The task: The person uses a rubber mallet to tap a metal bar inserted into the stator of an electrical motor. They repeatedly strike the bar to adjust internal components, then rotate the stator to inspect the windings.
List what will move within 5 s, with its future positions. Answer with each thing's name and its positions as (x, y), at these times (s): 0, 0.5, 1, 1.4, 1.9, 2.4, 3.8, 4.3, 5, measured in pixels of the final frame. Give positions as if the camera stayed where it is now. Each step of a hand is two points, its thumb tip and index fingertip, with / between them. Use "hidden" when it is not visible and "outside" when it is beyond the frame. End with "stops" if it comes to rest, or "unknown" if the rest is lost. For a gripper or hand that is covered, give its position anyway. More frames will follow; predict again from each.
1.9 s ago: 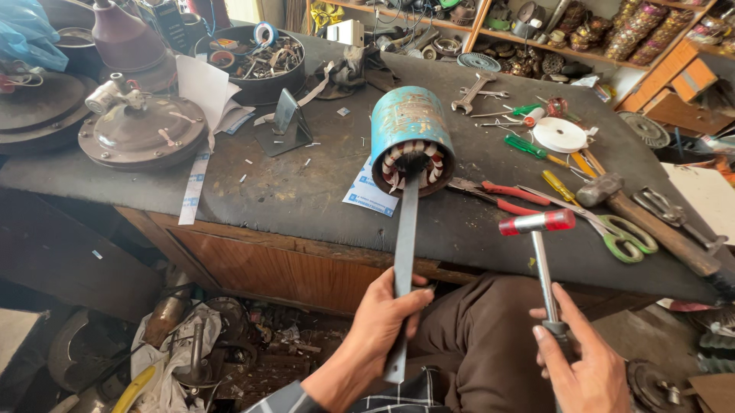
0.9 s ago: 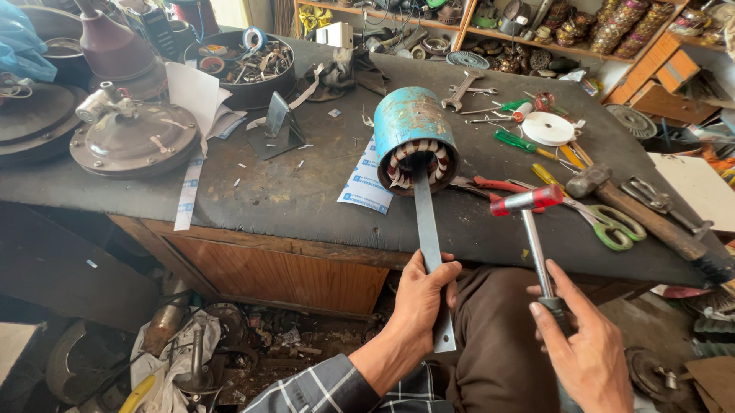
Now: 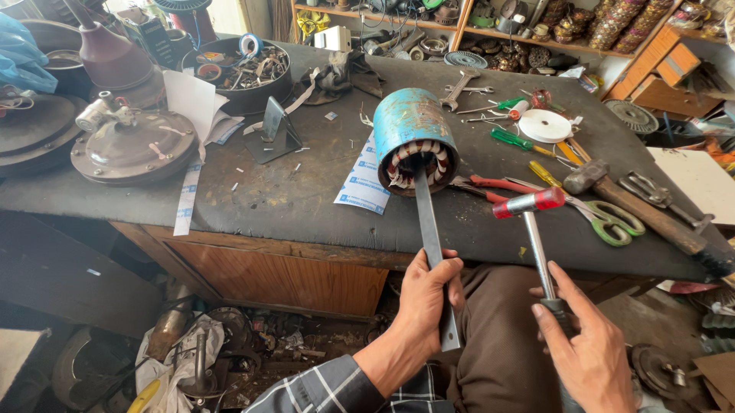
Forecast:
flat metal bar: (433, 252) (434, 253) (431, 253) (432, 263) (435, 256) (437, 269) (334, 242) (302, 193) (333, 153)
red-tipped mallet with black grip: (542, 264) (539, 262) (514, 228) (487, 218) (511, 226) (484, 226) (556, 220) (520, 197) (529, 182)
left hand: (457, 261)/(451, 254) (458, 260)/(450, 255) (452, 264)/(448, 255) (456, 273)/(450, 261) (459, 265)/(454, 255) (460, 281)/(456, 269) (325, 307)/(326, 282) (302, 226)/(284, 195) (403, 106)/(395, 70)
right hand: (534, 308)/(554, 263) (533, 307)/(551, 264) (518, 280)/(528, 231) (495, 264)/(498, 214) (518, 274)/(523, 226) (495, 273)/(495, 225) (563, 263)/(565, 219) (536, 225)/(536, 196) (482, 171)/(484, 148)

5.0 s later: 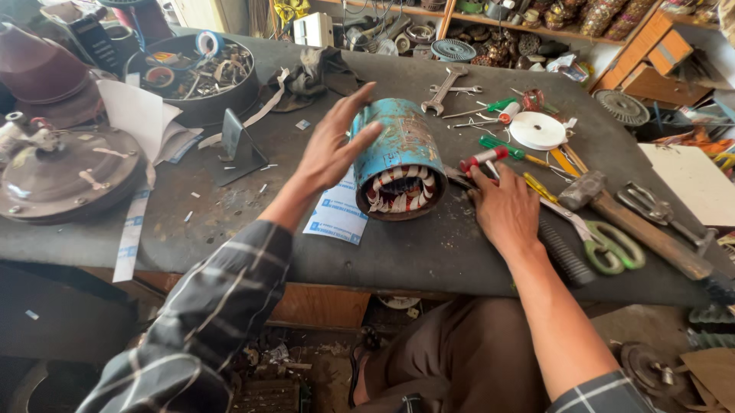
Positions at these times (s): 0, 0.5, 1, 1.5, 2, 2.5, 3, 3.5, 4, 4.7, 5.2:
blue motor stator: (397, 155) (413, 159) (382, 133) (383, 107) (390, 106) (390, 109) (380, 109) (371, 114) (363, 119) (354, 140) (355, 151)
flat metal bar: (297, 181) (318, 151) stops
left hand: (378, 129)/(369, 83) (419, 119)/(418, 90) (359, 77)/(380, 76) (343, 71)/(370, 81) (346, 72)/(377, 83) (345, 73)/(375, 83) (341, 72)/(368, 79) (337, 72)/(364, 81) (335, 73)/(360, 83) (340, 71)/(363, 80) (350, 80)/(352, 89)
right hand: (472, 195)/(474, 168) (441, 168)/(447, 132) (389, 90)/(394, 77) (386, 49)/(397, 63) (407, 49)/(415, 69) (402, 51)/(416, 79) (388, 51)/(401, 79) (375, 53)/(388, 75) (363, 59)/(377, 69) (330, 117)/(337, 90) (367, 107)/(357, 93)

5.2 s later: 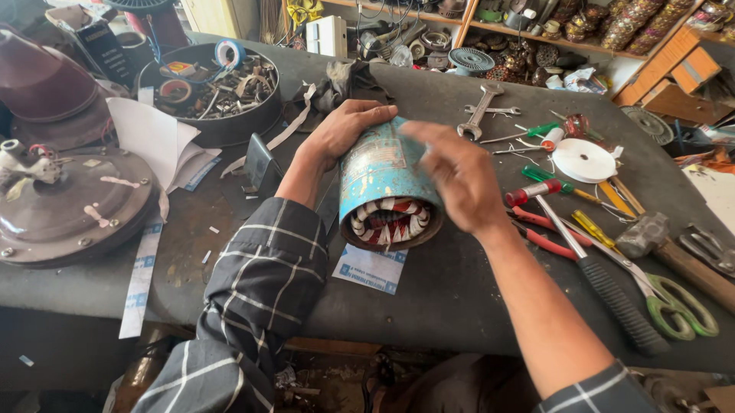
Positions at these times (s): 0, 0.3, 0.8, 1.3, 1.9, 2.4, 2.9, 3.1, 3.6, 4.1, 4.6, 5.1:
blue motor stator: (388, 184) (394, 187) (390, 187) (379, 184) (399, 197) (465, 211) (489, 224) (500, 226) (513, 231) (516, 234) stops
flat metal bar: hidden hidden hidden hidden hidden (342, 175) (342, 175) (342, 175) (332, 195) (327, 189) (316, 182) (277, 255)
left hand: (393, 111)/(390, 116) (400, 113)/(398, 118) (386, 115)/(389, 117) (376, 108)/(376, 117) (402, 121)/(408, 124) (452, 142)/(452, 139) (373, 236)/(349, 193) (354, 264)/(347, 232) (344, 269)/(326, 238) (339, 269)/(322, 235) (317, 253)/(313, 235) (324, 375)/(303, 329)
right hand: (431, 159)/(408, 132) (443, 146)/(426, 129) (423, 239)/(449, 189) (423, 260)/(408, 253) (424, 232)/(438, 176) (501, 257)/(516, 198) (547, 290)/(565, 232) (557, 284)/(573, 227) (564, 283)/(586, 234) (564, 290)/(585, 238) (575, 292)/(605, 245) (558, 272)/(575, 233)

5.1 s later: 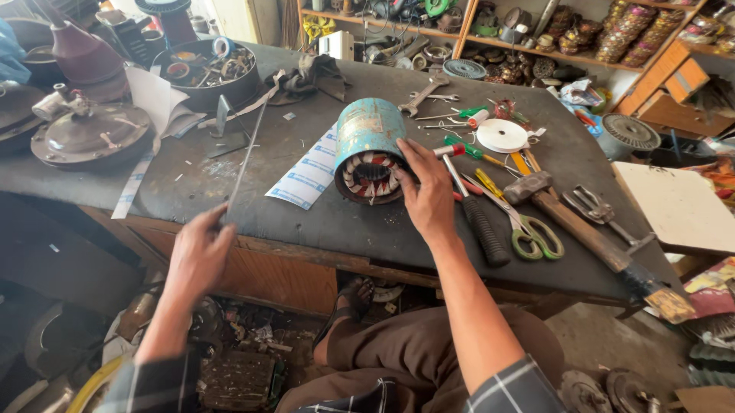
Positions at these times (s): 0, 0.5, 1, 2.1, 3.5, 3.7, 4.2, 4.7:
flat metal bar: (239, 181) (279, 263) (344, 293) (397, 258) (386, 271) (380, 265) (376, 261) (372, 263)
red-tipped mallet with black grip: (469, 198) (469, 198) (469, 198) (475, 201) (460, 255) (473, 263) (460, 254) (445, 253)
left hand: (233, 224)/(226, 199) (293, 288)/(293, 279) (353, 323)/(370, 331) (417, 272)/(414, 265) (406, 282)/(405, 277) (400, 272)/(399, 268) (395, 269)/(395, 266) (393, 270)/(392, 268)
right hand: (403, 175)/(404, 142) (426, 181)/(430, 159) (466, 226)/(467, 204) (486, 243)/(500, 212) (464, 305)/(480, 269) (472, 312)/(489, 284) (460, 306)/(474, 271) (444, 300)/(463, 267)

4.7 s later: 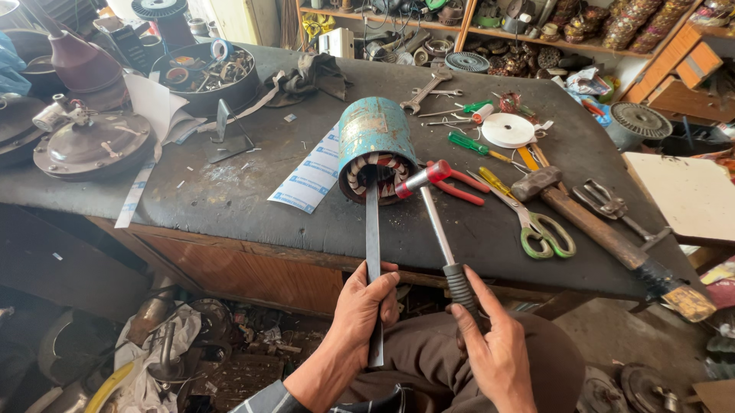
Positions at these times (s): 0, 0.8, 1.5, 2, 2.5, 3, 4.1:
blue motor stator: (377, 149) (377, 149) (377, 149) (377, 149) (361, 148) (373, 151) (373, 151)
flat metal bar: (373, 264) (382, 271) (383, 265) (383, 268) (371, 277) (376, 283) (372, 270)
red-tipped mallet with black grip: (448, 252) (457, 257) (450, 258) (426, 251) (432, 251) (431, 261) (446, 267)
left hand: (395, 274)/(394, 271) (405, 277)/(400, 274) (402, 259)/(402, 258) (401, 254)/(401, 262) (385, 264)/(388, 265) (394, 279)/(399, 279) (389, 259)/(386, 269)
right hand: (449, 303)/(467, 268) (458, 310)/(476, 273) (449, 305)/(466, 268) (427, 302)/(438, 262) (434, 304)/(448, 266) (430, 316)/(447, 275) (443, 319)/(461, 281)

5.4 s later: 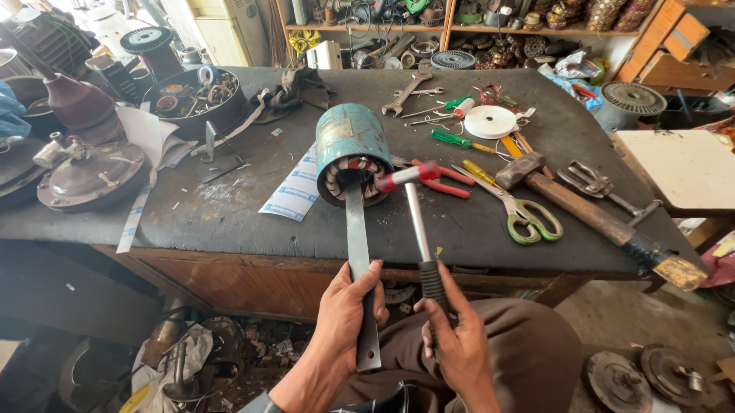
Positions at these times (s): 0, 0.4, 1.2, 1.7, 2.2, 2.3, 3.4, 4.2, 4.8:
blue motor stator: (354, 154) (354, 154) (354, 154) (337, 156) (328, 156) stops
flat metal bar: (361, 271) (358, 270) (361, 272) (341, 272) (348, 273) (343, 271) (316, 267) (317, 275) (303, 277)
red-tipped mallet with black grip: (425, 252) (432, 256) (433, 250) (410, 254) (403, 207) (398, 207) (363, 198) (360, 251) (382, 236)
left hand: (376, 260)/(376, 267) (374, 259)/(375, 264) (376, 258)/(374, 267) (353, 260)/(360, 266) (364, 269)/(367, 269) (362, 265)/(363, 265) (335, 266)/(337, 261) (334, 271)/(335, 264) (321, 283)/(321, 275)
right hand: (428, 303)/(441, 261) (434, 307)/(443, 269) (430, 295)/(443, 259) (412, 302)/(422, 262) (404, 253)/(417, 214) (398, 250)/(411, 211) (369, 245)/(381, 203) (370, 302)/(377, 256) (387, 288)/(401, 245)

